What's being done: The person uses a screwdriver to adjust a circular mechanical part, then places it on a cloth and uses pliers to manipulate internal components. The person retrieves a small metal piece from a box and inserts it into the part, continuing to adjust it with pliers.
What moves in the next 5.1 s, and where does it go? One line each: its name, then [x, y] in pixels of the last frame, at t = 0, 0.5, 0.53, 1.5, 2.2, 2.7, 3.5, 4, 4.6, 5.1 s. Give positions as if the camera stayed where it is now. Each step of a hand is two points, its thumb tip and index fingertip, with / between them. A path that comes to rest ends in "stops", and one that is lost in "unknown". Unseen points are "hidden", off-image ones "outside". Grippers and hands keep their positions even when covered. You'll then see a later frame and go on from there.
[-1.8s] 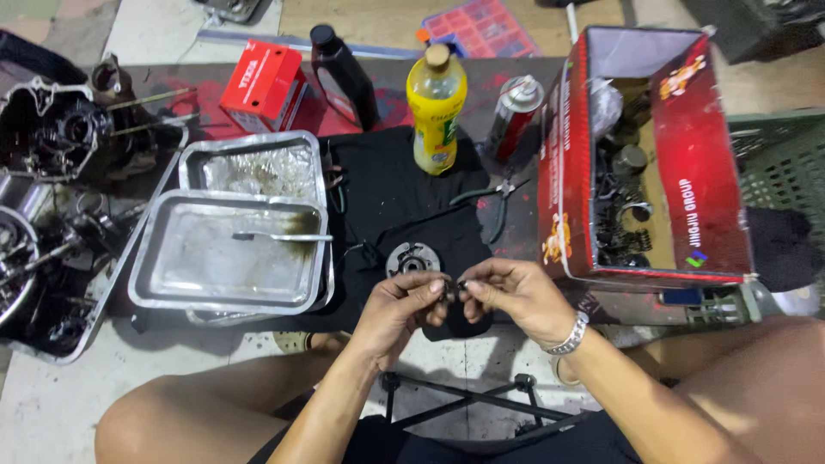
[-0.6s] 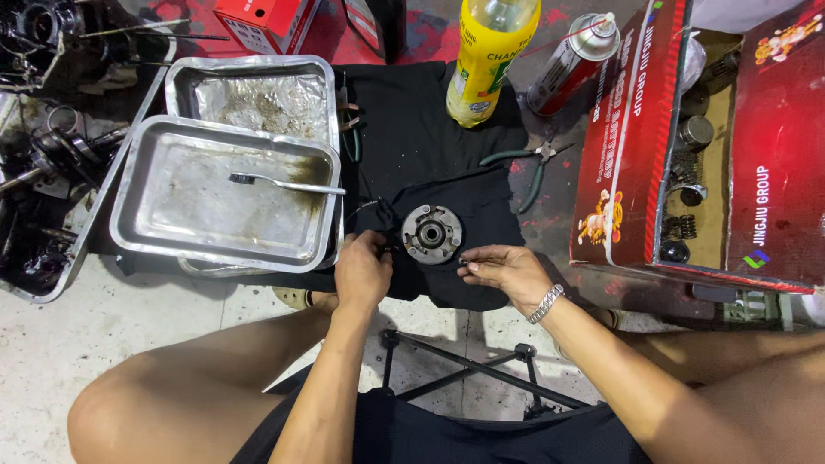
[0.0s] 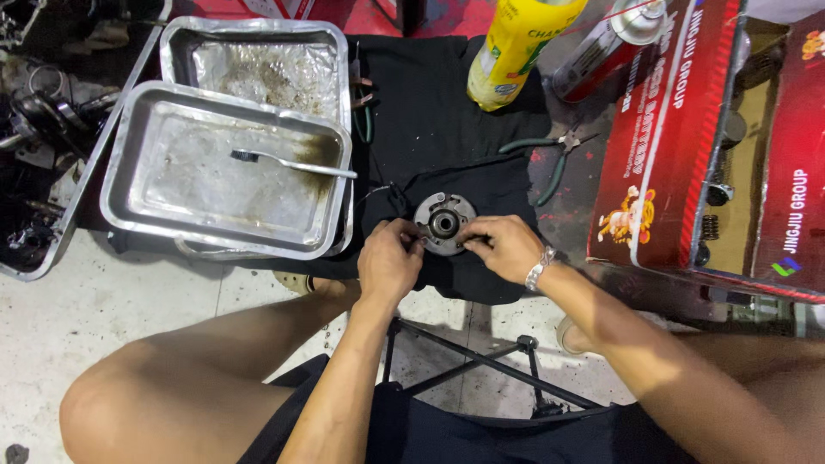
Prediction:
green-handled long-nose pliers: [361, 97] [361, 97] [361, 97] [361, 97] [361, 97] [361, 96] [526, 198] [508, 261] [490, 248] [489, 258]
left hand: [420, 245]/[416, 236] [425, 248]/[423, 236] [427, 249]/[425, 236] [443, 249]/[441, 237] [437, 239]/[429, 227] [430, 248]/[415, 233] [439, 244]/[437, 220] [434, 256]/[431, 224] [446, 253]/[440, 234] [448, 249]/[442, 233]
right hand: [468, 244]/[460, 235] [465, 243]/[456, 239] [465, 243]/[456, 238] [467, 236]/[461, 225] [537, 176]/[572, 158] [365, 126]/[377, 115] [541, 212]/[515, 213] [510, 269]/[519, 280] [491, 263]/[509, 270] [497, 271]/[491, 283]

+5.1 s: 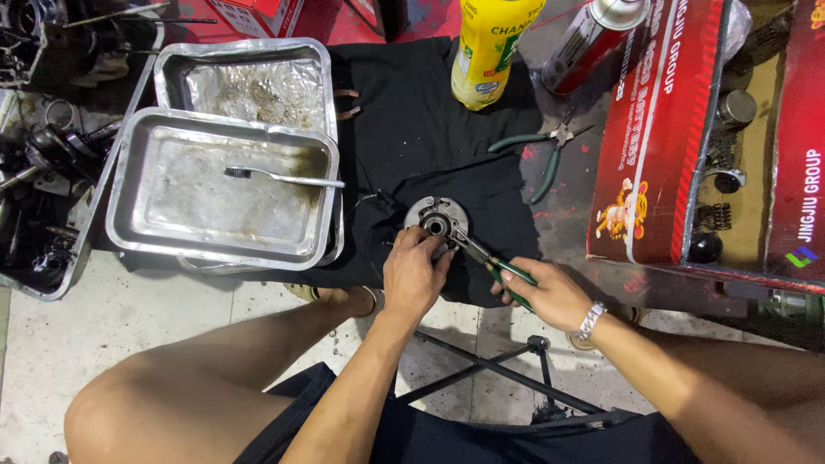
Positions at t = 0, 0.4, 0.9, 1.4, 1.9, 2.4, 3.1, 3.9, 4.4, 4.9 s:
right hand: [503, 276]/[499, 288] [495, 278]/[489, 291] [512, 275]/[505, 296] [502, 269]/[496, 294] [498, 267]/[495, 290] [501, 257]/[497, 282] [506, 265]/[499, 290] [508, 268]/[508, 290] [501, 264]/[499, 287] [486, 263]/[483, 287]

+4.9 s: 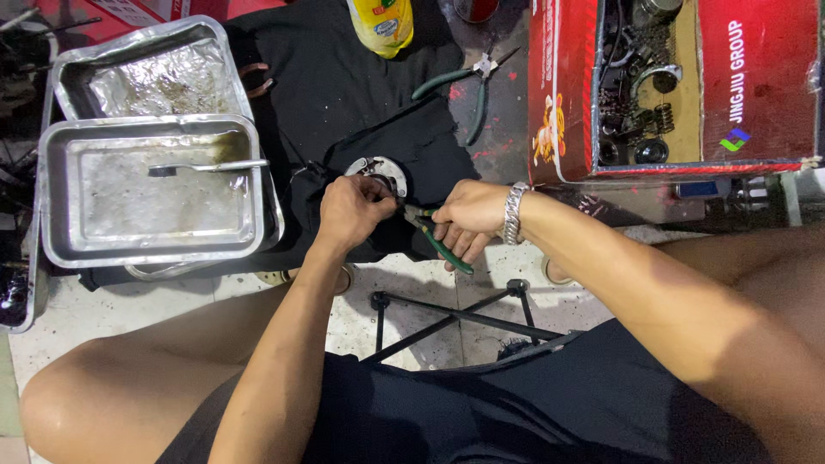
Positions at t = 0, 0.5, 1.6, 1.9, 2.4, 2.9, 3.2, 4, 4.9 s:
round metal clutch plate: [379, 180] [378, 184] [376, 184] [380, 184] [378, 182] [390, 182] [391, 184] [384, 183] [417, 181]
green-handled long-nose pliers: [429, 224] [432, 220] [433, 211] [434, 212] [432, 208] [436, 206] [438, 201] [474, 198] [478, 183]
left hand: [392, 204]/[387, 198] [390, 208]/[386, 200] [392, 203]/[391, 195] [395, 204]/[392, 194] [395, 198]/[390, 190] [399, 197]/[371, 175] [401, 198]/[373, 177] [411, 208]/[359, 164] [392, 207]/[439, 157]
right hand: [436, 217]/[440, 242] [442, 210]/[444, 228] [437, 202]/[437, 230] [436, 206]/[442, 232] [431, 203]/[442, 226] [436, 200]/[446, 220] [432, 193]/[444, 223] [479, 205]/[478, 221] [480, 189]/[473, 196]

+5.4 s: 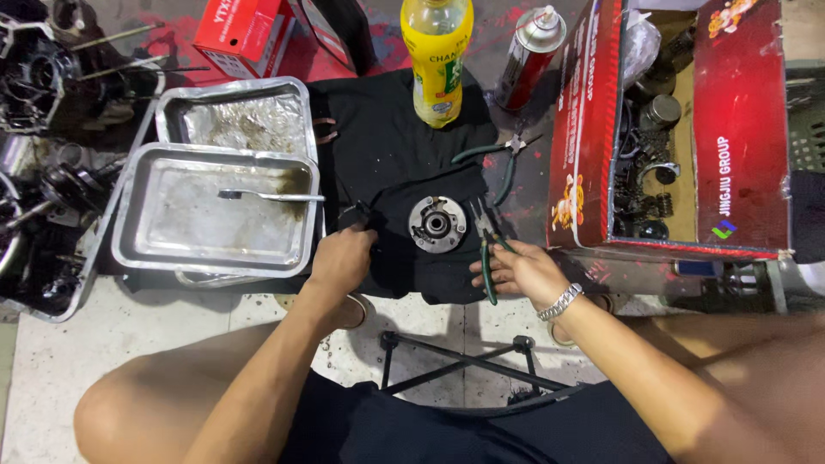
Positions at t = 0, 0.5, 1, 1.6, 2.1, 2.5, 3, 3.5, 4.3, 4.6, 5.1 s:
left hand: [364, 248]/[371, 241] [364, 245]/[366, 232] [411, 230]/[414, 223] [433, 225]/[433, 227] [447, 230]/[436, 226] [447, 229]/[436, 227] [446, 230]/[441, 230] [441, 234]/[437, 229] [440, 232]/[432, 232] [445, 230]/[434, 226] [434, 232]/[435, 224]

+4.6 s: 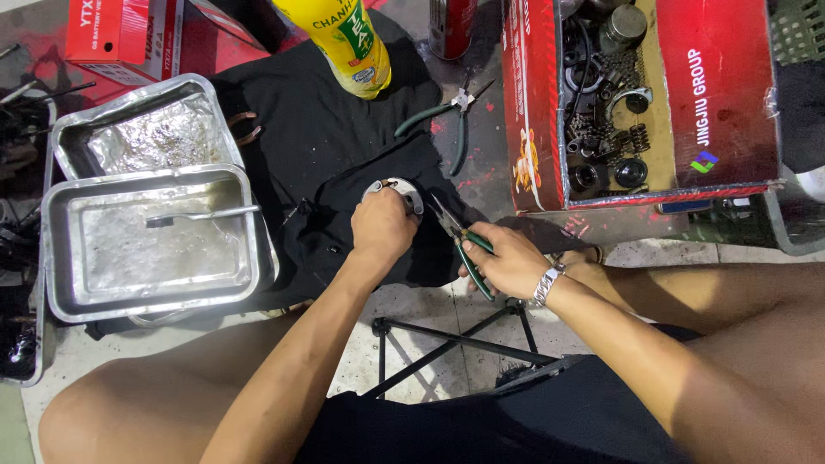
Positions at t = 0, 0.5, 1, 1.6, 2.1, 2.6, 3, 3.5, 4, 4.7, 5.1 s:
round metal clutch plate: [397, 201] [398, 209] [395, 209] [395, 213] [397, 213] [395, 211] [392, 211] [395, 212] [394, 213] [387, 215] [387, 214]
green-handled long-nose pliers: [460, 236] [461, 243] [442, 231] [447, 244] [448, 244] [451, 257] [450, 256] [444, 262] [447, 265] [458, 247] [457, 244]
left hand: [413, 218]/[401, 215] [397, 226]/[398, 215] [411, 245]/[407, 224] [413, 246]/[411, 226] [413, 246]/[413, 224] [411, 243]/[411, 222] [408, 236]/[409, 222] [401, 225]/[401, 221] [402, 234]/[407, 229] stops
right hand: [462, 245]/[461, 244] [464, 249]/[465, 247] [464, 249]/[467, 239] [454, 244]/[464, 256] [453, 241]/[469, 257] [456, 266]/[460, 265] [458, 266]/[449, 268] [450, 275]/[445, 279] [453, 275]/[452, 281] [463, 252]/[461, 263] [463, 249]/[459, 259]

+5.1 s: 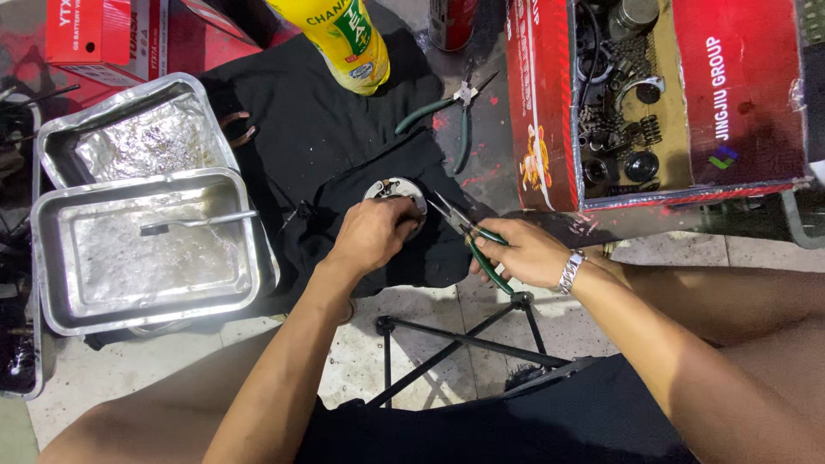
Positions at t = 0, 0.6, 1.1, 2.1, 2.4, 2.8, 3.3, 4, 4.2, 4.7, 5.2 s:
green-handled long-nose pliers: [470, 235] [468, 235] [470, 242] [445, 223] [448, 253] [437, 278] [430, 274] [423, 274] [420, 274] [410, 275] [401, 275]
left hand: [414, 225]/[417, 215] [411, 214]/[417, 207] [406, 216]/[411, 206] [389, 258]/[388, 176] [397, 245]/[374, 186] [393, 242]/[376, 189] stops
right hand: [477, 240]/[472, 250] [474, 241]/[471, 255] [474, 246]/[472, 259] [450, 233]/[440, 233] [451, 261]/[447, 265] [440, 285]/[439, 291] [438, 281]/[430, 287] [429, 271]/[423, 286] [426, 268]/[420, 286] [419, 270]/[412, 290] [412, 274]/[398, 287]

